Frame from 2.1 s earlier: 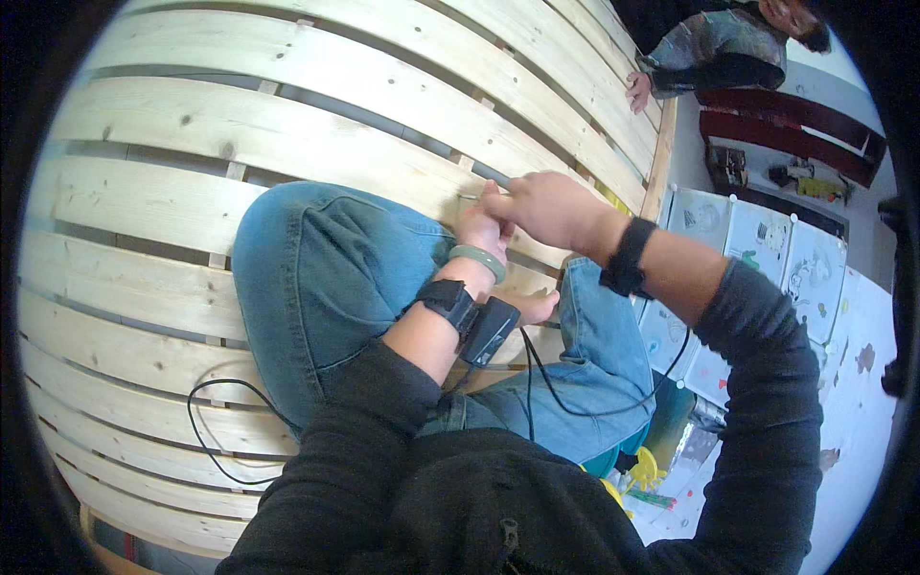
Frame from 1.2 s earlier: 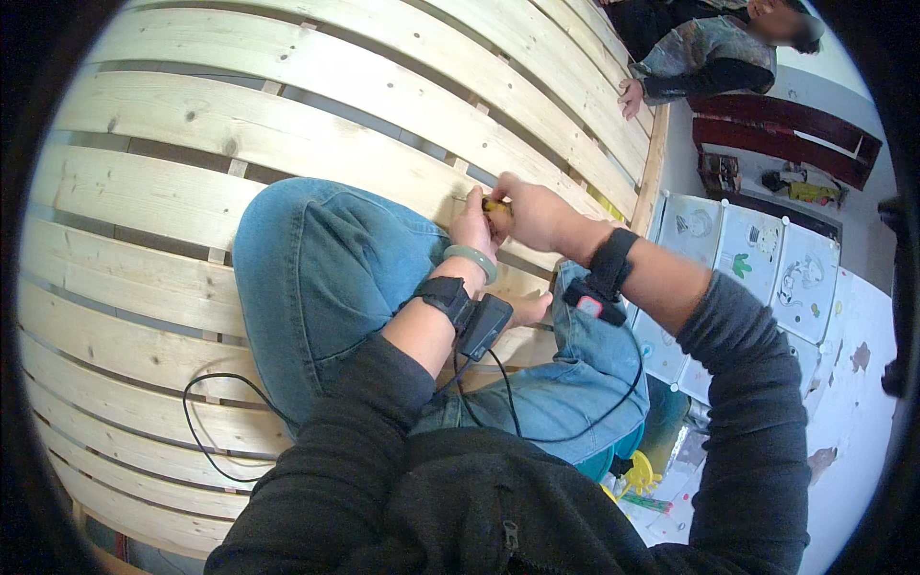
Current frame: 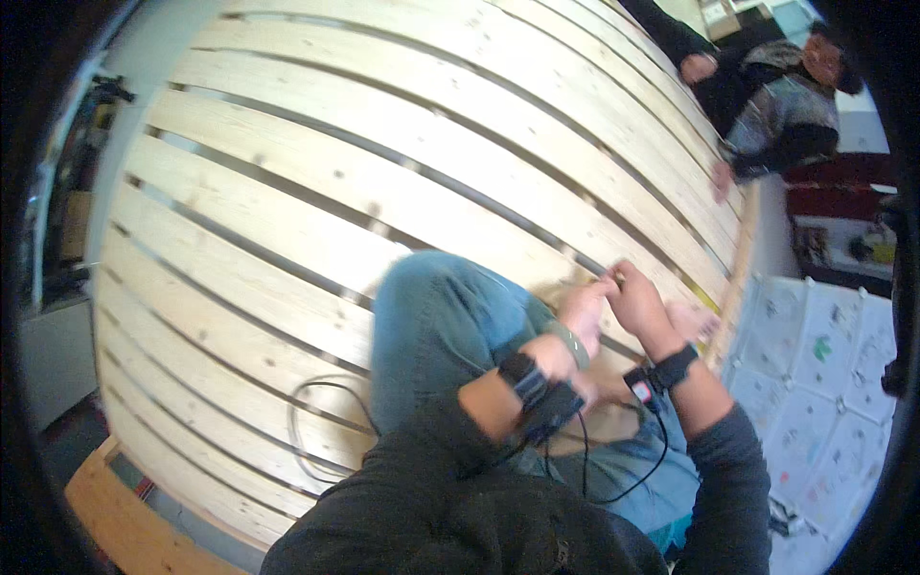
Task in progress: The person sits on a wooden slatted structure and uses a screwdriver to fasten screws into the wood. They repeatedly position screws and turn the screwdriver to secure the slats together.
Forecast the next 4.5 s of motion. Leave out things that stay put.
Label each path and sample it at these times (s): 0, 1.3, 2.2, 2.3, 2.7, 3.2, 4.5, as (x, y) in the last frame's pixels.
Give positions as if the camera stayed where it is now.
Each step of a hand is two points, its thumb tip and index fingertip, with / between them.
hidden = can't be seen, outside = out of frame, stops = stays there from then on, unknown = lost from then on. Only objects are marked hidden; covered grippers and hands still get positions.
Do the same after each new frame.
yellow and black screwdriver: (609, 280) hidden hidden hidden (574, 287) (596, 302) (598, 292)
left hand: (594, 267)/(603, 268) (534, 393)/(531, 363) (534, 380)/(538, 357) (546, 360)/(543, 346) (561, 283)/(586, 295) (596, 290)/(607, 301) (590, 274)/(596, 283)
right hand: (603, 279)/(612, 279) (567, 289)/(570, 283) (567, 288)/(564, 281) (569, 289)/(567, 283) (588, 297)/(589, 296) (616, 301)/(623, 307) (606, 317)/(602, 291)

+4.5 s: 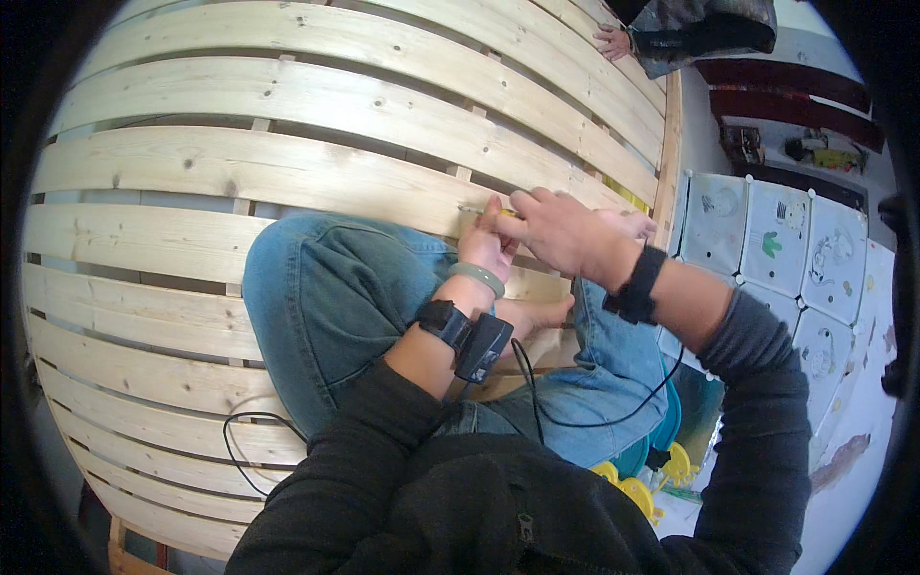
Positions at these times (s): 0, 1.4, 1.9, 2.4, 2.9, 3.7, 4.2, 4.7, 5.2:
yellow and black screwdriver: (505, 214) (498, 210) (501, 214) (497, 211) (503, 216) (553, 224) (498, 309) (475, 306) (477, 308)
left hand: (493, 195)/(502, 204) (487, 199)/(500, 205) (498, 196)/(513, 204) (504, 201)/(512, 205) (501, 200)/(515, 208) (448, 171)/(444, 151) (441, 211)/(454, 192) (426, 188)/(416, 180) (431, 190)/(407, 176)
right hand: (517, 243)/(507, 213) (529, 231)/(525, 209) (520, 241)/(518, 222) (527, 223)/(523, 205) (521, 231)/(524, 213) (581, 256)/(583, 247) (523, 259)/(521, 250) (501, 267)/(507, 228) (503, 267)/(508, 228)

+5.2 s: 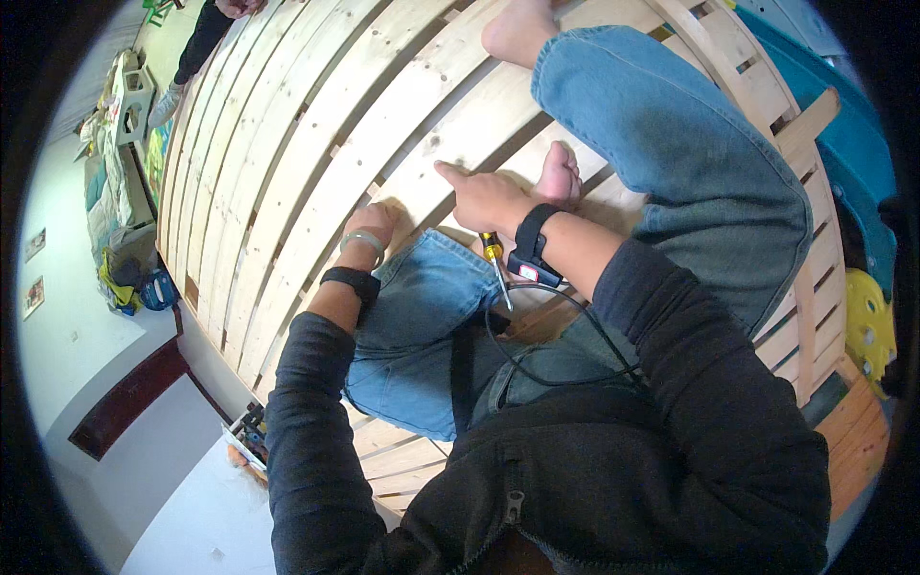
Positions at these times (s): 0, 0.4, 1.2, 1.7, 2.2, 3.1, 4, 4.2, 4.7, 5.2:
yellow and black screwdriver: (493, 250) (490, 250) (489, 250) (486, 249) (486, 249) (488, 251) (494, 252) (495, 253) (494, 250) (508, 187)
left hand: (395, 207)/(382, 216) (384, 216)/(381, 210) (385, 216)/(377, 215) (391, 216)/(376, 216) (391, 210)/(375, 219) (385, 208)/(384, 201) (198, 82)/(197, 85) (213, 75)/(216, 79) (223, 147)/(214, 136) (337, 429)/(335, 423)
right hand: (470, 201)/(448, 165) (468, 203)/(445, 165) (465, 204)/(442, 163) (463, 203)/(443, 163) (462, 205)/(443, 165) (464, 201)/(442, 161) (463, 204)/(444, 164) (467, 203)/(446, 165) (467, 202)/(446, 163) (479, 157)/(466, 149)

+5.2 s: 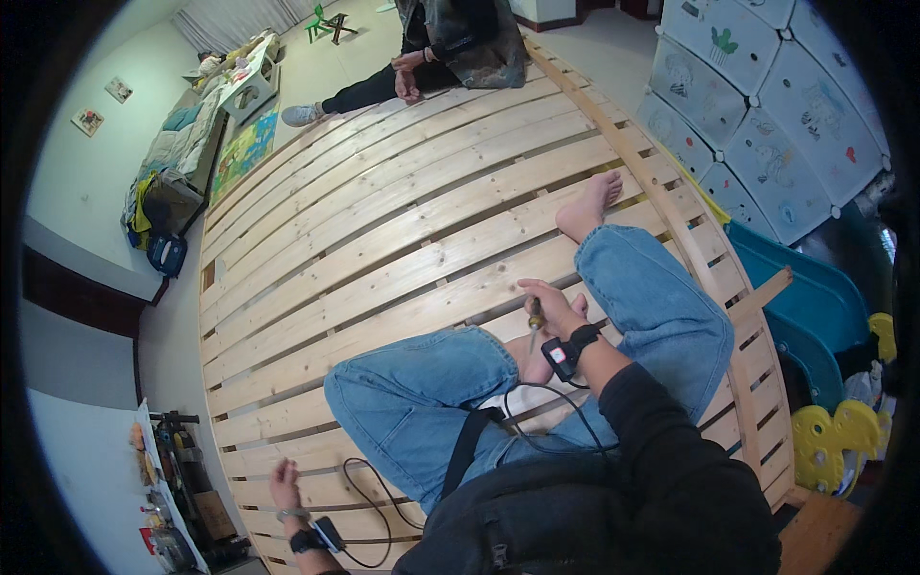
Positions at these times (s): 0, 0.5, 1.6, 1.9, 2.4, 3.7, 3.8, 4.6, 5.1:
yellow and black screwdriver: (536, 318) (587, 336) (753, 402) (764, 408) hidden hidden hidden (781, 378) (778, 413)
long wooden beam with a short leg: (670, 216) (670, 216) (687, 271) (706, 269) (716, 265) stops
left hand: (291, 460)/(288, 455) (378, 460)/(370, 447) (492, 342)/(478, 308) (568, 324)/(563, 265) (562, 323)/(558, 267) (351, 462)/(334, 453) (350, 461)/(334, 452) (341, 422)/(330, 409) (428, 310)/(405, 295)
right hand: (526, 289)/(518, 284) (571, 290)/(551, 281) (722, 377)/(733, 373) (743, 364)/(752, 362) (752, 354)/(762, 349) (824, 263)/(834, 246) (816, 264)/(825, 238) (793, 339)/(798, 340) (796, 399)/(796, 401)

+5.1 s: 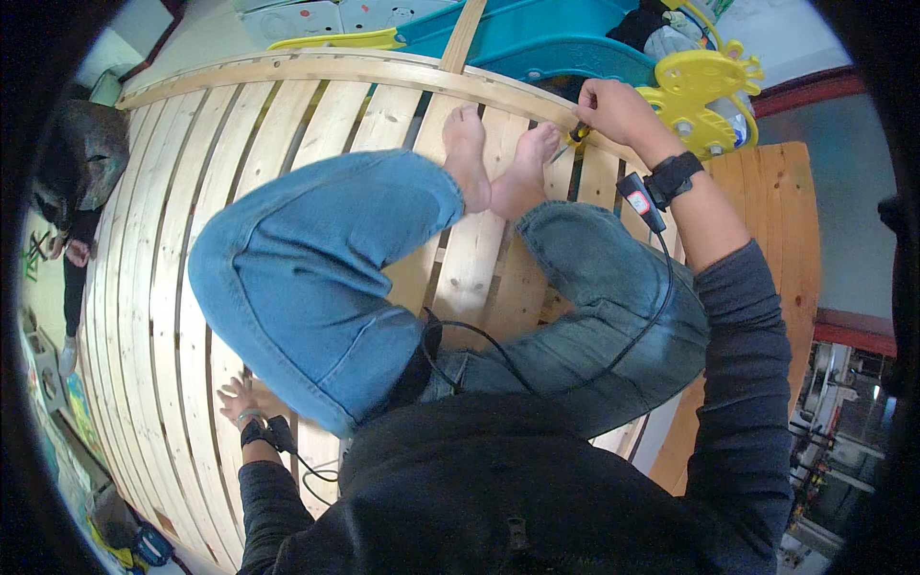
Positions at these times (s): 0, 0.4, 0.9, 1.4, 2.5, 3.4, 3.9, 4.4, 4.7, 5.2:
yellow and black screwdriver: (576, 135) (472, 106) (503, 103) (529, 102) (704, 201) (688, 167) (688, 170) (684, 161) (690, 169) (689, 173)
long wooden beam with a short leg: (402, 73) (402, 73) (402, 73) (402, 73) (448, 89) (456, 102) (431, 101) (432, 103) (435, 102) (438, 98)
left hand: (240, 377)/(223, 385) (229, 385)/(220, 405) (240, 395)/(229, 415) (236, 403)/(223, 415) (494, 119)/(490, 90) (484, 105)/(486, 93) (442, 90)/(444, 78) stops
right hand: (582, 105)/(587, 107) (465, 79)/(471, 78) (480, 33)/(484, 36) (515, 78)/(536, 83) (711, 213)/(709, 208) (692, 168)/(696, 165) (698, 162)/(698, 171) (685, 155)/(687, 147) (698, 163)/(702, 163) (698, 164)/(699, 172)

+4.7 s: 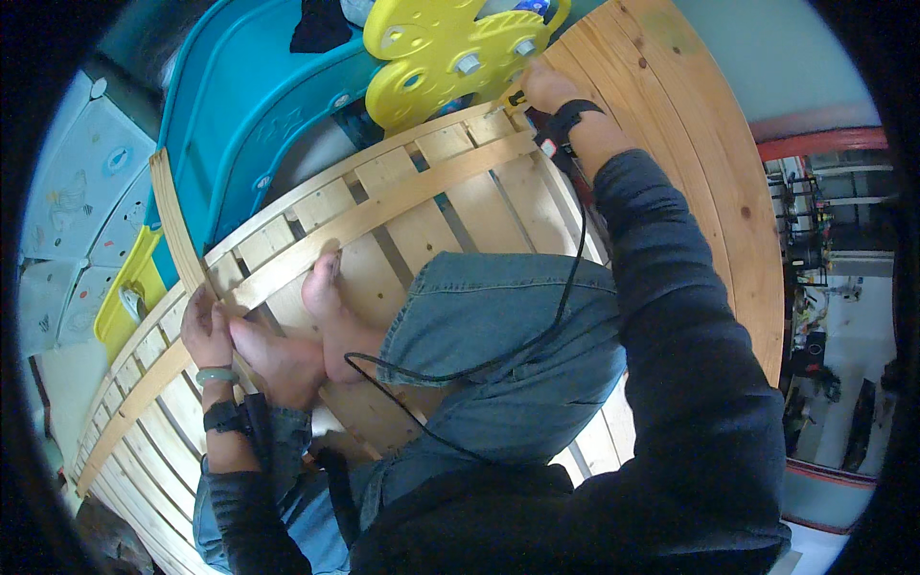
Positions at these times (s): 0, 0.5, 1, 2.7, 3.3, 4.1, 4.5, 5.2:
left hand: (216, 305)/(202, 287) (218, 304)/(203, 286) (221, 303)/(204, 287) (221, 305)/(204, 287) (362, 206)/(362, 182) (507, 115)/(513, 116) (515, 108)/(508, 102) (503, 110)/(501, 96)
right hand: (519, 86)/(524, 77) (520, 86)/(527, 89) (531, 98)/(527, 88) (518, 90)/(505, 77) (517, 94)/(520, 86) (530, 104)/(534, 106) (513, 97)/(504, 94) (518, 88)/(514, 87)

